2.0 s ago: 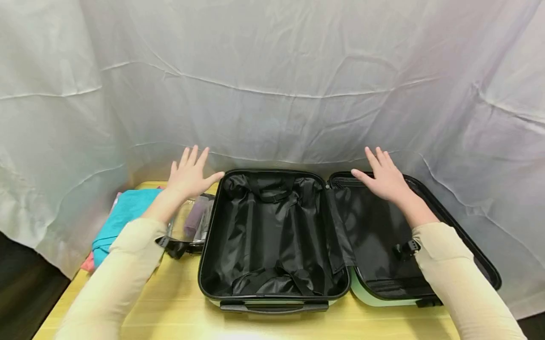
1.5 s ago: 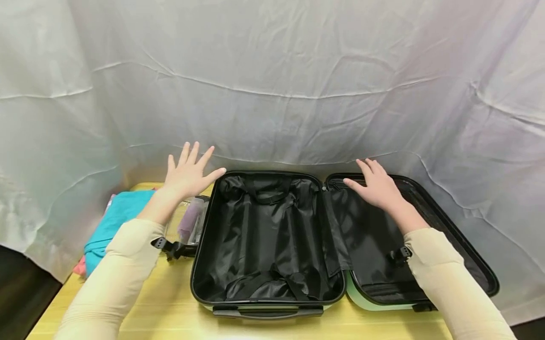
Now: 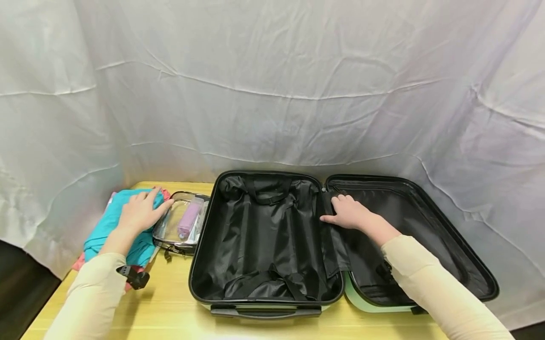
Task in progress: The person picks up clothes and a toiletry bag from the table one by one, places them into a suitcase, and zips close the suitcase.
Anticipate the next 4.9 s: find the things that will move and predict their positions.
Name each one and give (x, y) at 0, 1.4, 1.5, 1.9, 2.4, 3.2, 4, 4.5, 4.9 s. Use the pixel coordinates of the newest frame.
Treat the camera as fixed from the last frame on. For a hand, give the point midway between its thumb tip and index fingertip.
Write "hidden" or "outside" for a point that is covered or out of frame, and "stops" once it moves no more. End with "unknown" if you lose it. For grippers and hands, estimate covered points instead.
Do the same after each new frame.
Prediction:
turquoise folded shirt: (119, 227) (119, 227) (119, 227) (131, 230) (131, 230) (128, 228) (139, 228) (138, 228) (135, 224)
left hand: (167, 193) (126, 210) (128, 211) (135, 212) (137, 214) (132, 205) (139, 213) (136, 212) (130, 203)

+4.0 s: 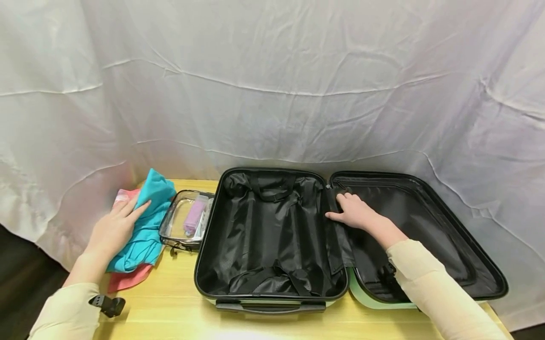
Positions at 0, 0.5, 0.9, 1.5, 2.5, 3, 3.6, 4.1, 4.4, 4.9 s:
turquoise folded shirt: (145, 225) (143, 224) (138, 220) (133, 207) (156, 172) (187, 169) (225, 177) (240, 193) (243, 207) (246, 224)
left hand: (145, 210) (142, 209) (136, 200) (129, 187) (146, 155) (179, 150) (217, 155) (236, 170) (240, 179) (244, 193)

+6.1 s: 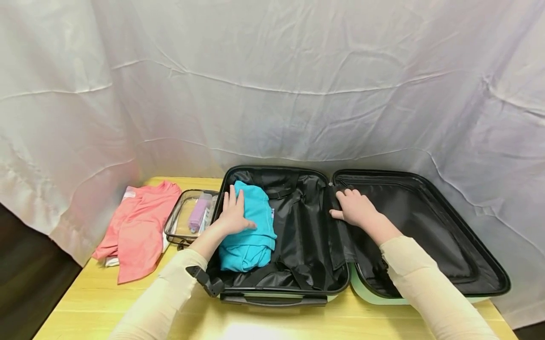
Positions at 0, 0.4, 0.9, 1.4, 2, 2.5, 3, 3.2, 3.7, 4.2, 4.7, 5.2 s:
left hand: (251, 207) (254, 219) (257, 203) (246, 190) (215, 180) (184, 182) (158, 190) (153, 195) (149, 201) (149, 202) (150, 203) (153, 204)

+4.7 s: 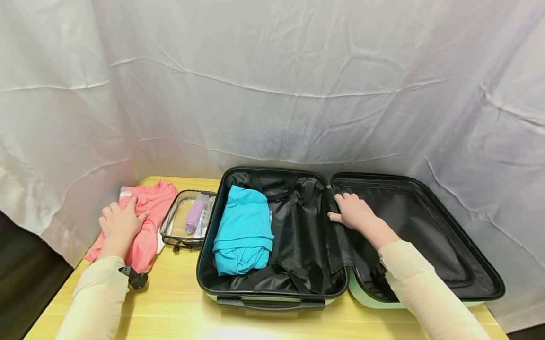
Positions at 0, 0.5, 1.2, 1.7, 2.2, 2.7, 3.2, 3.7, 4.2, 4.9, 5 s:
pink folded shirt: (141, 228) (142, 228) (142, 224) (142, 217) (142, 210) (152, 200) (171, 194) (192, 189) (209, 189) (240, 179) (247, 180)
left hand: (145, 204) (149, 204) (141, 199) (133, 189) (129, 177) (135, 163) (146, 152) (163, 159) (188, 152) (219, 142) (225, 143)

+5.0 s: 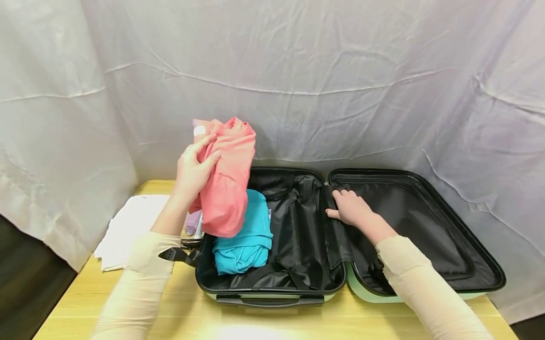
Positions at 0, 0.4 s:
pink folded shirt: (225, 175) (238, 182)
left hand: (220, 143) (231, 148)

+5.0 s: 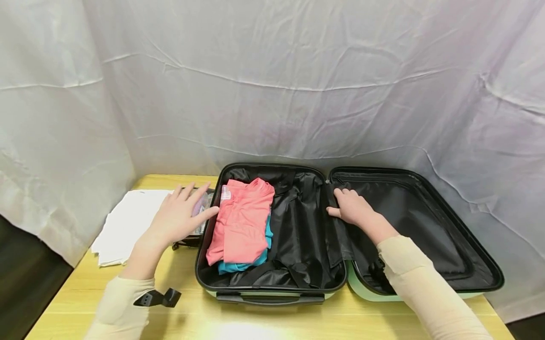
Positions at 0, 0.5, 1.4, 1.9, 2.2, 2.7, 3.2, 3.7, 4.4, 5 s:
white folded garment: (129, 225) (129, 225) (129, 225) (129, 225) (129, 225) (129, 225) (138, 225) (142, 224) (141, 220) (134, 207)
left hand: (215, 197) (173, 180) (134, 192) (133, 204) (132, 211) (135, 216) (138, 213) (142, 212) (134, 204) (126, 191)

